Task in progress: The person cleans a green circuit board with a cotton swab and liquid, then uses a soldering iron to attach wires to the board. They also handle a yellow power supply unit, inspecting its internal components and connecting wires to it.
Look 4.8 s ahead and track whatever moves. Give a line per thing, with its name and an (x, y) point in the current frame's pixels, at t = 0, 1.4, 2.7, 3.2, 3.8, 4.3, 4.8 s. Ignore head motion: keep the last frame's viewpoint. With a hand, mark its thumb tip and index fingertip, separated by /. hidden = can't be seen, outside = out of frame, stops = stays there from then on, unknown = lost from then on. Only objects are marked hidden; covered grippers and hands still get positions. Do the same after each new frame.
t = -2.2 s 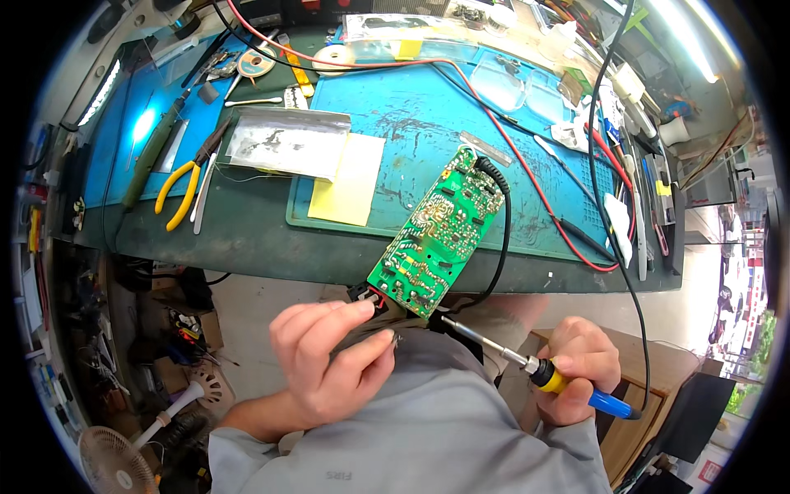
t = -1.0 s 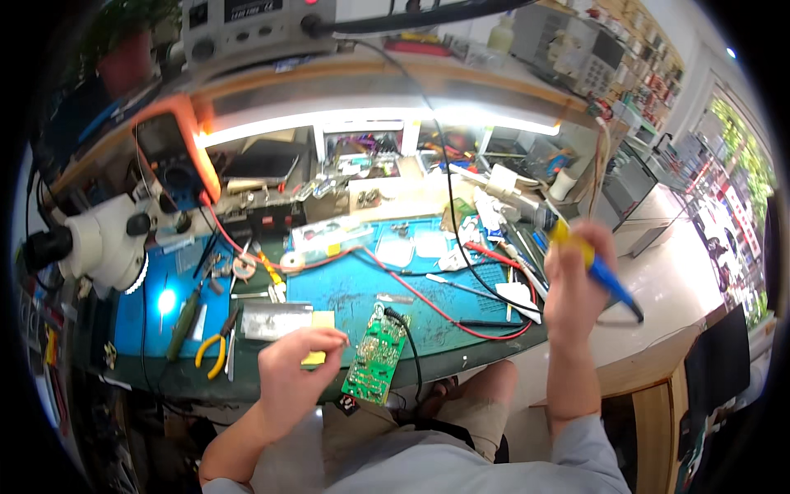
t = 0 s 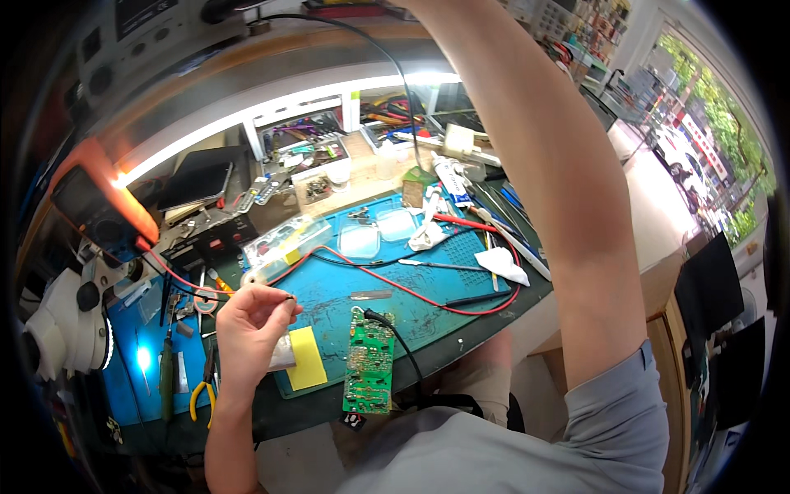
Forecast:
small black electronic component: (294, 300) (322, 305) (327, 327) (329, 331) (323, 312) (326, 318) (326, 321)
flat metal knife blade: (370, 295) (332, 300) hidden hidden (336, 309) (336, 317) hidden
left hand: (289, 303)/(287, 298) (309, 306)/(321, 310) (314, 323)/(331, 328) (316, 325)/(328, 332) (320, 322)/(317, 313) (320, 325)/(317, 318) (323, 327)/(320, 322)
right hand: outside (354, 304)/(346, 293) (352, 311)/(343, 299) (356, 311)/(352, 297) (355, 312)/(348, 300) (357, 319)/(349, 303) (359, 311)/(349, 291)

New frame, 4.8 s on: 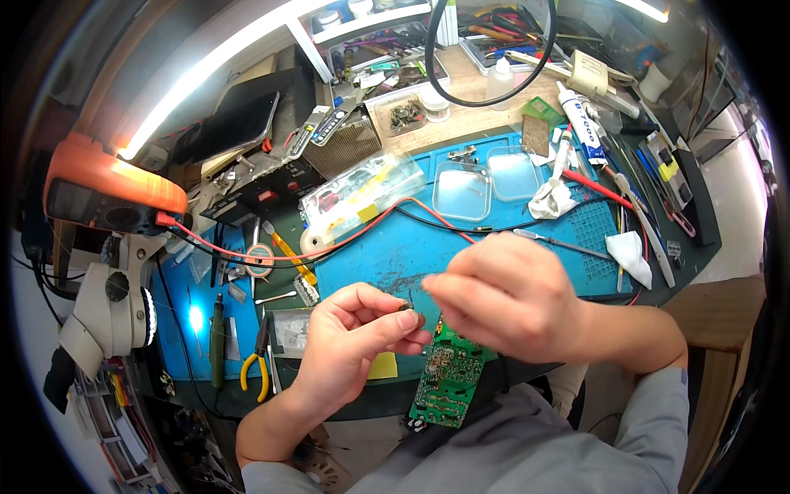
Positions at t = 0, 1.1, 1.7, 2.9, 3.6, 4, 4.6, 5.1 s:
small black electronic component: (406, 309) (409, 317) (401, 293) (406, 306) stops
flat metal knife blade: hidden (420, 316) (422, 295) (422, 301) (423, 302) (427, 308) (425, 310) (430, 292)
left hand: (401, 318)/(398, 308) (390, 324)/(401, 315) (394, 307)/(392, 293) (401, 314)/(395, 307) (400, 316)/(393, 308) (400, 319)/(391, 313) (403, 319)/(401, 314) (402, 321)/(400, 316)
right hand: (452, 307)/(444, 285) (459, 327)/(442, 306) (451, 303)/(443, 293) (442, 311)/(445, 300) (444, 308)/(448, 299) (445, 310)/(441, 298) (445, 316)/(449, 309) (451, 307)/(446, 299)

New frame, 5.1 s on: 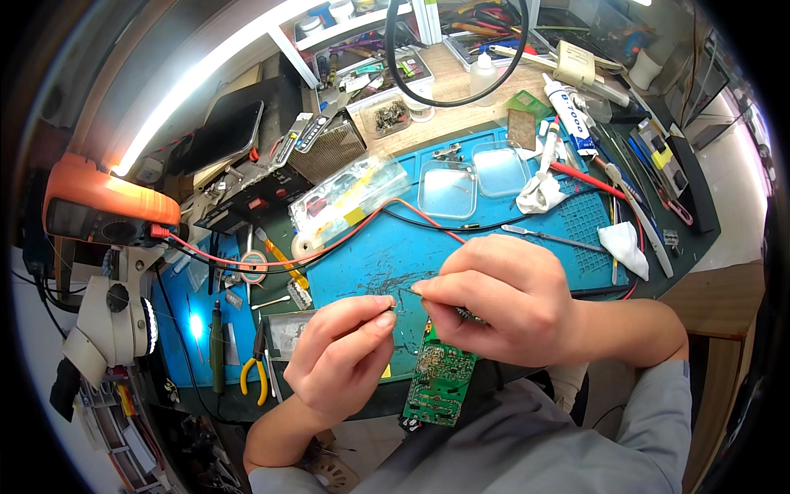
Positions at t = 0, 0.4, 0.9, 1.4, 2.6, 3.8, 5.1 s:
flat metal knife blade: (415, 291) (413, 293) (410, 295) (408, 296) hidden (407, 310) (518, 290)
left hand: (390, 321)/(386, 316) (389, 322)/(392, 313) (390, 320)/(387, 309) (376, 303)/(376, 298) (387, 315)/(385, 311) (377, 312)/(385, 305) (391, 296)/(388, 290)
right hand: (437, 306)/(429, 298) (437, 304)/(430, 296) (438, 305)/(427, 298) (436, 309)/(428, 292) (443, 319)/(422, 297) (442, 305)/(426, 291) (527, 300)/(531, 283)

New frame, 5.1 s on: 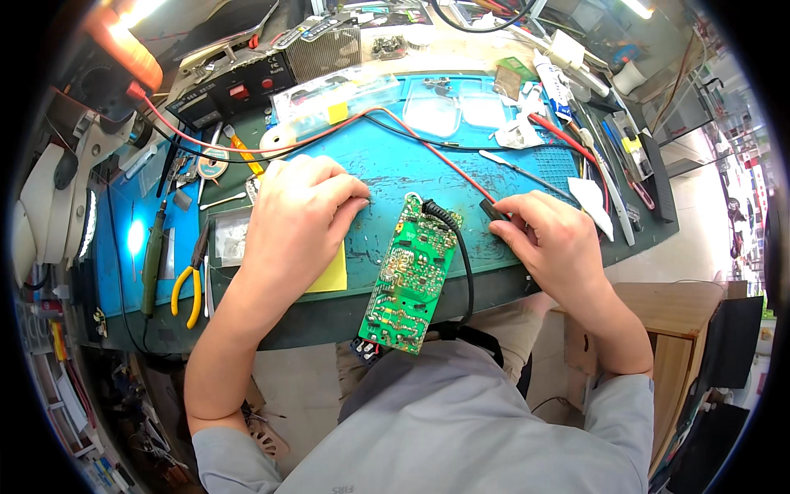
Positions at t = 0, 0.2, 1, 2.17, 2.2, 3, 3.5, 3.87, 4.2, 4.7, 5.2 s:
flat metal knife blade: (492, 211) (482, 222) (490, 233) stops
white toothbrush: (614, 188) (614, 188) (614, 188) (614, 188) (614, 188) (607, 176) (632, 163) (622, 139) (633, 146) hidden hidden
left hand: (357, 204)/(356, 196) (357, 206)/(355, 196) (325, 208)/(312, 149) (410, 336)/(341, 280) (407, 338)/(338, 282) (416, 339)/(333, 279) (365, 348)/(328, 309) (186, 358)/(161, 331) (82, 350)/(71, 349) (105, 337)/(82, 336) (136, 381)/(119, 375)
right hand: (498, 229)/(503, 213) (490, 236)/(498, 222) (576, 207)/(569, 184) (619, 187)/(615, 179) (614, 193)/(611, 188) (601, 192)/(607, 188) (637, 180)/(638, 162) (632, 175)/(630, 151) (630, 179)/(630, 153) (651, 12)/(644, 2) unknown

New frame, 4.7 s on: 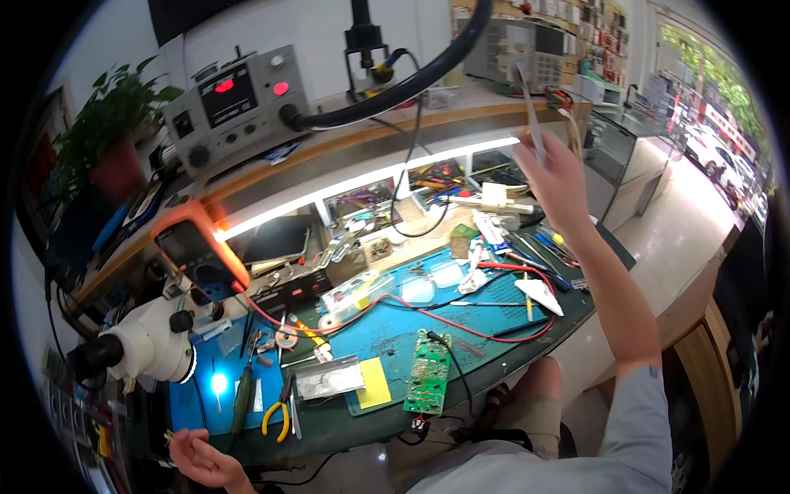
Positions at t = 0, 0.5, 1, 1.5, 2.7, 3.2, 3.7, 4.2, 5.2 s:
white toothbrush: (533, 121) (513, 36) (451, 178) (546, 395) (494, 452) (500, 454) (498, 396) (476, 378) (467, 385)
translucent squeeze bottle: (412, 212) (412, 212) (427, 208) (492, 424) (424, 453) (421, 457) (309, 434) (309, 419) (309, 419)
left hand: (192, 442)/(171, 434) (220, 477)/(203, 469) (267, 440)/(253, 427) (505, 472)/(478, 416) (399, 464)/(416, 446) (401, 469)/(411, 452) (323, 440)/(294, 423) (443, 461)/(371, 437) (456, 416)/(389, 397)
right hand: (516, 153)/(514, 142) (488, 41)/(501, 47) (437, 218)/(449, 195) (512, 453)/(498, 411) (516, 454)/(478, 450) (523, 458)/(481, 452) (524, 408)/(499, 388) (526, 383)/(494, 372) (521, 385)/(482, 375)

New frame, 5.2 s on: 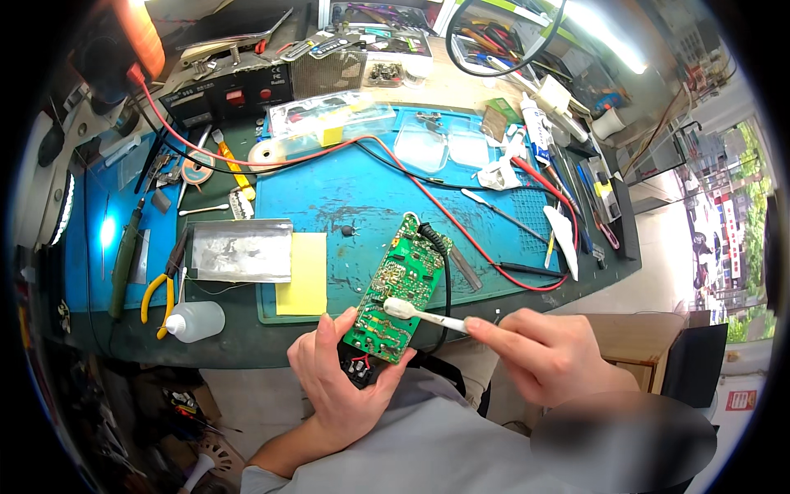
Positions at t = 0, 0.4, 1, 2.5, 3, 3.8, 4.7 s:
white toothbrush: (442, 321) (438, 312) (438, 333) (431, 359) (425, 354) (463, 303) (444, 295)
left hand: (407, 354)/(324, 312) (407, 353)/(323, 312) (405, 350)/(325, 309) (401, 351)/(325, 310) (402, 349)/(325, 308) (391, 349)/(315, 310) (403, 351)/(317, 310)
right hand: (511, 350)/(475, 323) (508, 340)/(473, 312) (511, 357)/(471, 332) (499, 380)/(463, 362) (490, 379)/(454, 355) (519, 340)/(495, 310) (510, 336)/(480, 303)

